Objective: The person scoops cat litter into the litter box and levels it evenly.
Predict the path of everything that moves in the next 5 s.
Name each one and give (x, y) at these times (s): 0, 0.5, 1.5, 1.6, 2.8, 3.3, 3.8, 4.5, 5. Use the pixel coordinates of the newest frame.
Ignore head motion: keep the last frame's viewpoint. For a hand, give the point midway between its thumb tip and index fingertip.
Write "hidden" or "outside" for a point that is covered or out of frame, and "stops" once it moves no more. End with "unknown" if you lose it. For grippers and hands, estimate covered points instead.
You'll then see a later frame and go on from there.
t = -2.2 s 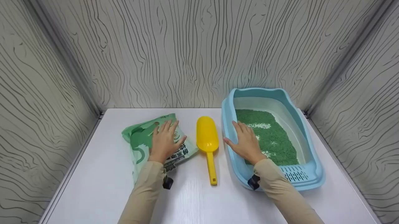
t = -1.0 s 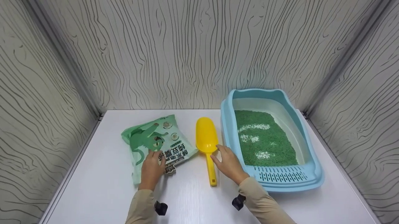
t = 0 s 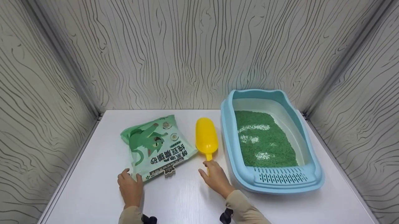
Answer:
metal bag clip: (168, 167) (168, 167) (168, 167) (168, 167) (168, 167) (168, 168) (168, 168) (170, 171) (174, 175)
right hand: (206, 171) (204, 174) (194, 177) (192, 178) (180, 176) (177, 176) (177, 176) (179, 179) (182, 183)

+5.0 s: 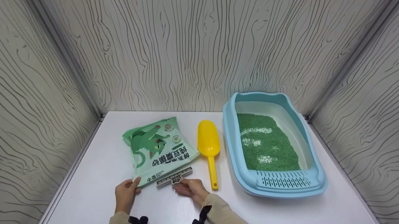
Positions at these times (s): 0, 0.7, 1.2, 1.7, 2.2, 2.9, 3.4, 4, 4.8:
metal bag clip: (175, 177) (180, 183) (183, 187) (184, 193) stops
left hand: (144, 184) (143, 185) (143, 185) (143, 184) (144, 185) (144, 184) (144, 184) (143, 181) (153, 177)
right hand: (184, 186) (188, 192) (191, 196) (192, 201) (191, 206) (191, 207) (191, 208) (192, 206) (188, 194)

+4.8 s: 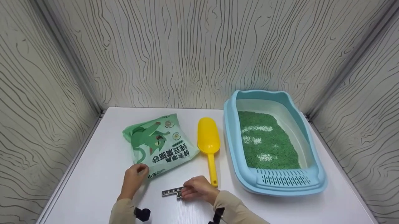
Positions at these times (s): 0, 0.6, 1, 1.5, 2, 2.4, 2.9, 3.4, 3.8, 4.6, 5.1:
left hand: (153, 174) (162, 174) (163, 177) (164, 180) (166, 182) (169, 178) (171, 173) (171, 175) (172, 175) (168, 165) (166, 147)
right hand: (188, 191) (182, 183) (176, 180) (175, 179) (182, 177) (186, 178) stops

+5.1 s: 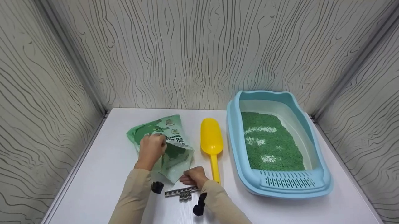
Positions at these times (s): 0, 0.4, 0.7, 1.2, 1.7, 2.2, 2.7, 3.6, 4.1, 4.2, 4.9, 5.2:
left hand: (168, 148) (170, 142) (171, 140) (176, 142) (185, 149) (182, 143) (181, 145) (177, 149) (179, 152) (179, 153) (179, 154) (172, 157)
right hand: (189, 179) (190, 178) (193, 177) (197, 175) (199, 173) (199, 174) (199, 174) (198, 174) (200, 175) (201, 175) (212, 171) (216, 170)

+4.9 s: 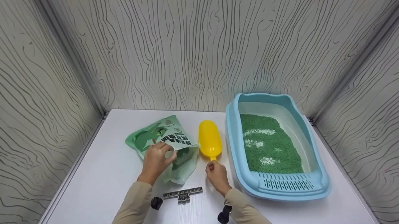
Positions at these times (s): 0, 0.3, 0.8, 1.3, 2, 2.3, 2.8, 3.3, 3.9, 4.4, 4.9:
yellow plastic scoop: (211, 147) (211, 147) (211, 147) (210, 147) (210, 147) (210, 147) (210, 146) (213, 146) (212, 142) (214, 140) (217, 141)
left hand: (178, 156) (171, 158) (158, 165) (154, 174) (161, 175) stops
right hand: (211, 173) (215, 172) (220, 172) (219, 173) (218, 176) (218, 176) (222, 173) (223, 174) (223, 172) (227, 169) (234, 170)

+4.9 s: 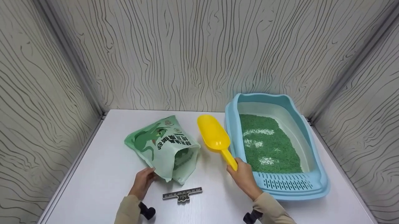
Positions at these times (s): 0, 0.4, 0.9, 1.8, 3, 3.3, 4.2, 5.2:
yellow plastic scoop: (217, 141) (220, 144) (223, 149) (225, 161) (213, 174) (207, 177) (202, 172) (195, 165)
right hand: (234, 170) (239, 172) (247, 176) (251, 187) (241, 196) (235, 197) (226, 190) (212, 181)

